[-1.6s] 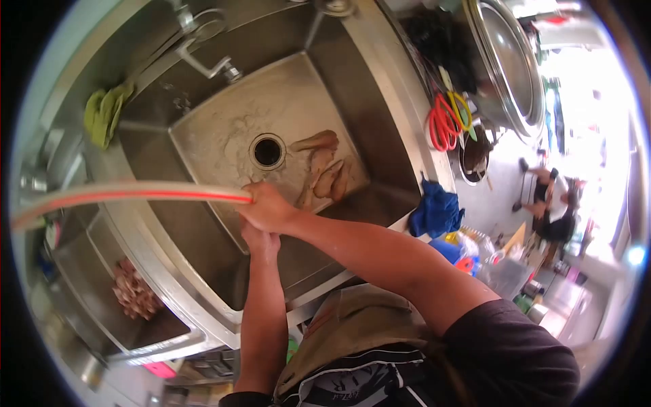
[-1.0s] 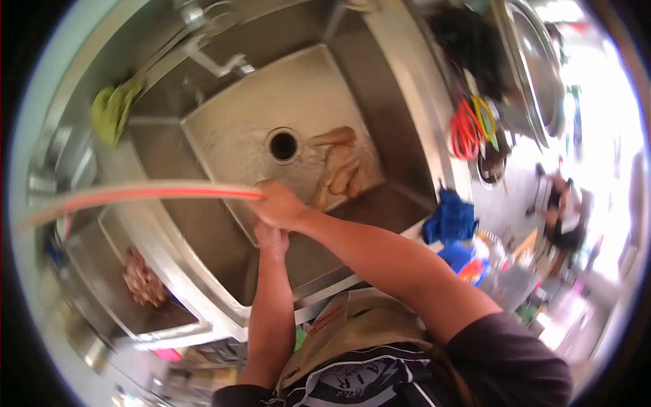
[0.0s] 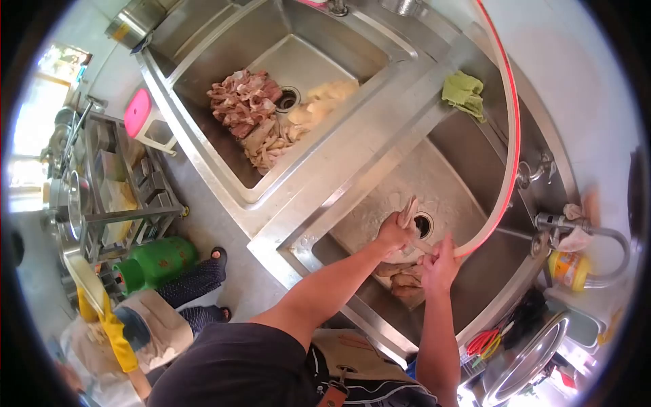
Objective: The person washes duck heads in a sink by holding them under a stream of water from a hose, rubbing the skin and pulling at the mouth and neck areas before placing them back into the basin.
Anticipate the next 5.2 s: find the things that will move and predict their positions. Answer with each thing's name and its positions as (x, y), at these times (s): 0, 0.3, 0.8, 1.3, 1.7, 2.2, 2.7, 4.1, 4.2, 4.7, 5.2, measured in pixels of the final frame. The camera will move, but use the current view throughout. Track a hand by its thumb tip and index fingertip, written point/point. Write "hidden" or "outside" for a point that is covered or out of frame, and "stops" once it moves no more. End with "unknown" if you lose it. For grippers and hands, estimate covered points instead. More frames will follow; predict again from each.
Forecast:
translucent hose with red stripe: (511, 102) (511, 84) (501, 115) (465, 156) (405, 156) (502, 178) (524, 180) (465, 161) (461, 159) (512, 170) (534, 170)
raw duck head: (407, 216) (411, 207) (275, 131) hidden hidden hidden hidden hidden hidden hidden hidden
raw duck head: (389, 270) (389, 270) (389, 270) (389, 270) (390, 262) (419, 230) (421, 224) (385, 230) (384, 228) (415, 220) (424, 215)
left hand: (415, 231)/(410, 222) (411, 224)/(400, 216) (270, 142)/(264, 134) (404, 241)/(391, 242) (392, 261)/(388, 259) (428, 247)/(429, 244) (433, 235)/(430, 236) (386, 240)/(385, 230) (380, 235)/(374, 223) (421, 223)/(423, 228) (430, 227)/(433, 221)
right hand: (450, 234)/(442, 248) (447, 228)/(439, 242) (458, 243)/(455, 255) (449, 246)/(445, 258) (432, 273)/(431, 278) (469, 240)/(461, 256) (470, 241)/(461, 253) (437, 238)/(431, 251) (434, 240)/(428, 253) (466, 238)/(457, 253) (476, 233)/(465, 248)

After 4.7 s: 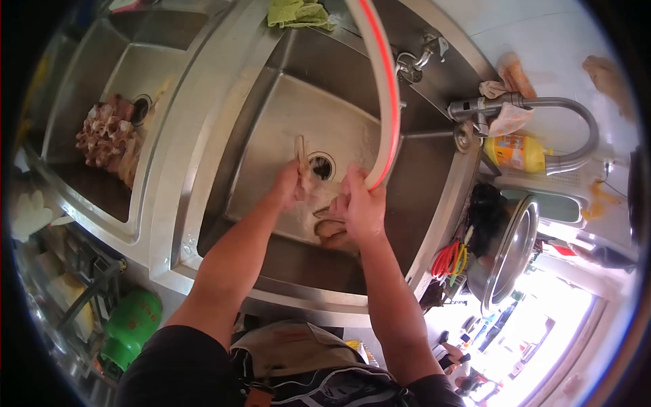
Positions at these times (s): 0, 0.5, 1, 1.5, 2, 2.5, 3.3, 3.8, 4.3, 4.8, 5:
translucent hose with red stripe: (382, 59) (408, 43) (417, 49) (427, 69) (402, 64) (381, 72) (367, 52) (352, 55) (310, 46) (297, 45) (300, 39)
raw duck head: (303, 165) (305, 157) (310, 153) (309, 161) (304, 147) (309, 153) (308, 167) (306, 169) (302, 172) stops
left hand: (306, 167)/(313, 170) (313, 167)/(317, 159) (315, 164)/(309, 137) (321, 165)/(318, 155) (312, 158)/(314, 145) (321, 168)/(317, 155) (310, 183)/(310, 181) (308, 183)/(300, 170) (305, 184)/(296, 174) (304, 186)/(282, 167) (304, 183)/(294, 170)
right hand: (354, 164)/(349, 186) (357, 154)/(351, 179) (366, 158)/(361, 182) (369, 153)/(357, 176) (345, 153)/(339, 177) (341, 165)/(340, 185) (332, 151)/(332, 170) (327, 150)/(326, 166) (320, 151)/(316, 167) stops

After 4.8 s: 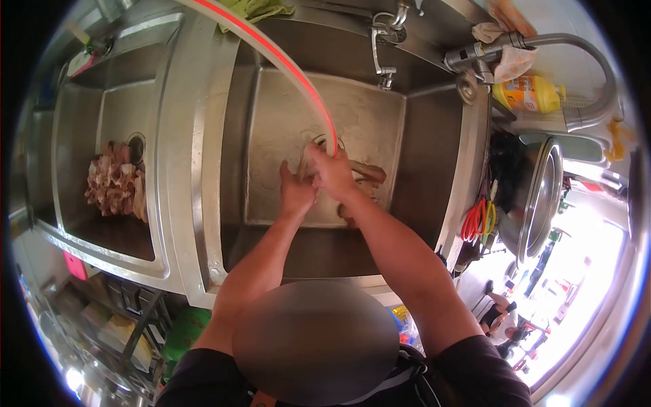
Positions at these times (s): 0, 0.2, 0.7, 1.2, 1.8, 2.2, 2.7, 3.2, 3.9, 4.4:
translucent hose with red stripe: (259, 41) (260, 34) (322, 35) (319, 18) (269, 19) (250, 80) (295, 133) (338, 186) (328, 134) (252, 52)
raw duck head: (304, 166) (303, 164) (302, 166) (324, 165) (140, 193) hidden hidden hidden hidden hidden
raw duck head: (369, 172) (369, 172) (369, 172) (369, 172) (369, 172) (369, 172) (367, 172) (321, 189) (293, 189) (267, 189)
left hand: (312, 178)/(286, 164) (312, 175)/(299, 164) (318, 168)/(320, 165) (339, 178)/(328, 179) (151, 211)/(149, 206) (286, 195)/(273, 201) (381, 189)/(386, 178) (322, 202)/(318, 203) (354, 213)/(330, 193) (284, 193)/(291, 195)
right hand: (313, 144)/(314, 162) (312, 140)/(314, 157) (337, 141)/(342, 163) (332, 152)/(333, 163) (353, 148)/(355, 168) (336, 173)/(336, 177) (356, 208)/(356, 204) (339, 205)/(342, 203) (329, 161)/(323, 161) (327, 192)/(328, 193)

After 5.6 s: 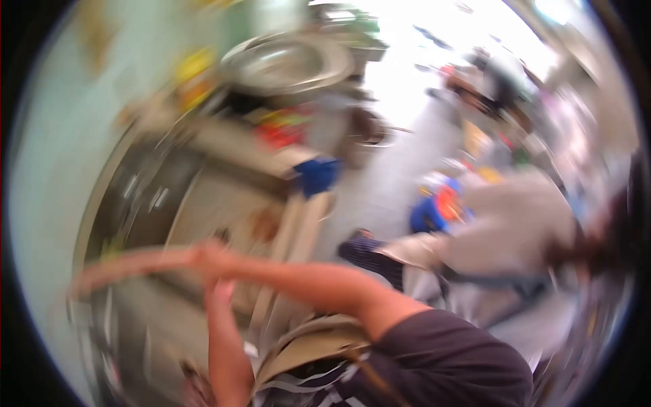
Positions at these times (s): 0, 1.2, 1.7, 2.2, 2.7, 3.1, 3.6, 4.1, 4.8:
translucent hose with red stripe: (130, 266) (100, 218) (106, 218) (125, 229) (138, 233) (148, 246) (134, 277) (147, 289) (142, 274)
raw duck head: hidden (180, 266) (161, 264) (174, 277) (193, 282) (199, 288) (207, 284) stops
left hand: (209, 263)/(216, 255) (197, 258)/(190, 251) (180, 253)/(180, 250) (200, 266)/(202, 268) (215, 273)/(216, 274) (223, 283)/(225, 283) (226, 285)/(225, 285) (228, 282)/(228, 285) (228, 282)/(221, 287)
right hand: (198, 272)/(203, 264) (158, 237)/(169, 243) (158, 240)/(169, 246) (169, 256)/(178, 258) (189, 259)/(199, 264) (200, 268)/(209, 273) (204, 274)/(212, 279) stops

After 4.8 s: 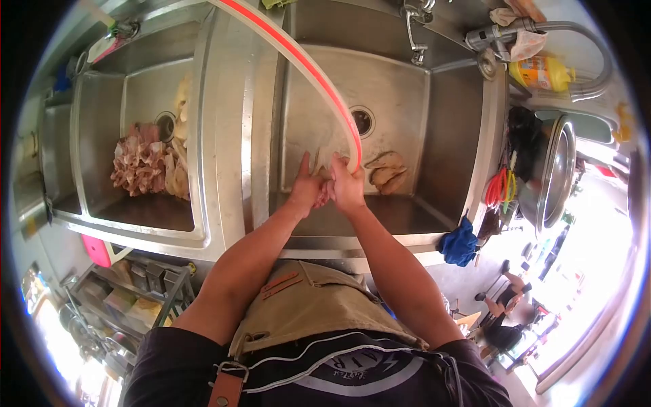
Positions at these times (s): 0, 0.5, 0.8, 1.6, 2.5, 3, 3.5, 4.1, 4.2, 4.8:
translucent hose with red stripe: (285, 43) (378, 43) (344, 44) outside outside (322, 75) (328, 121) (169, 194) (160, 201) (126, 281)
raw duck head: (319, 161) (325, 167) (328, 161) (303, 171) (170, 164) hidden hidden hidden hidden hidden
raw duck head: (384, 160) hidden hidden hidden hidden hidden (348, 156) (355, 166) (355, 163) (361, 174)
left hand: (325, 178)/(307, 158) (328, 180)/(333, 175) (328, 179)/(328, 179) (316, 174)/(320, 180) (181, 175)/(177, 166) (373, 159)/(363, 157) (371, 142)/(369, 153) (381, 161)/(378, 166) (382, 158)/(377, 165) (388, 157)/(387, 182)
right hand: (335, 154)/(335, 171) (357, 147)/(355, 166) (342, 149)/(340, 163) (340, 157)/(338, 173) (388, 144)/(387, 160) (398, 146)/(402, 147) (391, 174)/(395, 177) (332, 227)/(348, 232) (329, 230)/(346, 236) (329, 257)/(348, 259)

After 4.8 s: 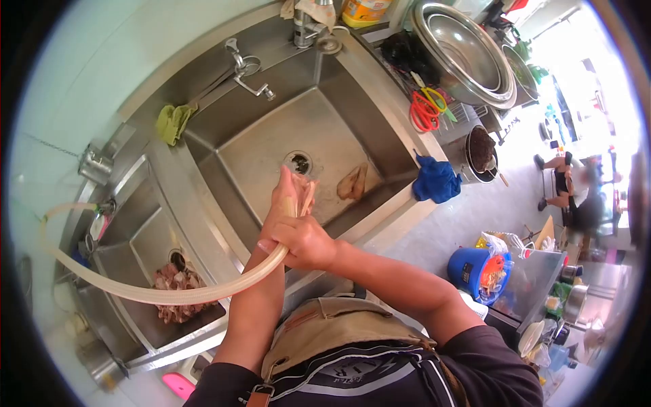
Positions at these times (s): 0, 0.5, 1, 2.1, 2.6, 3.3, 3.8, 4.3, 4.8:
translucent hose with red stripe: (148, 295) (149, 298) (156, 248) (173, 121) (208, 99) (214, 97) (210, 101) (197, 108) (221, 101)
raw duck head: (303, 193) (288, 191) (269, 176) (279, 187) (272, 186) (256, 171) (257, 166) (260, 157) (271, 168)
left hand: (288, 168)/(310, 183) (297, 183)/(299, 183) (279, 173)/(282, 179) (280, 181)/(284, 187) (276, 179)/(280, 181) (267, 164)/(268, 179) (280, 173)/(279, 170) (265, 162)/(266, 158) (275, 179)/(277, 178)
right hand: (264, 247)/(282, 242) (265, 249)/(278, 241) (267, 216)/(264, 211) (281, 130)/(284, 141) (263, 150)/(271, 165) (260, 147)/(267, 161) (259, 147)/(267, 160) (248, 152)/(259, 164) (261, 149)/(267, 160)

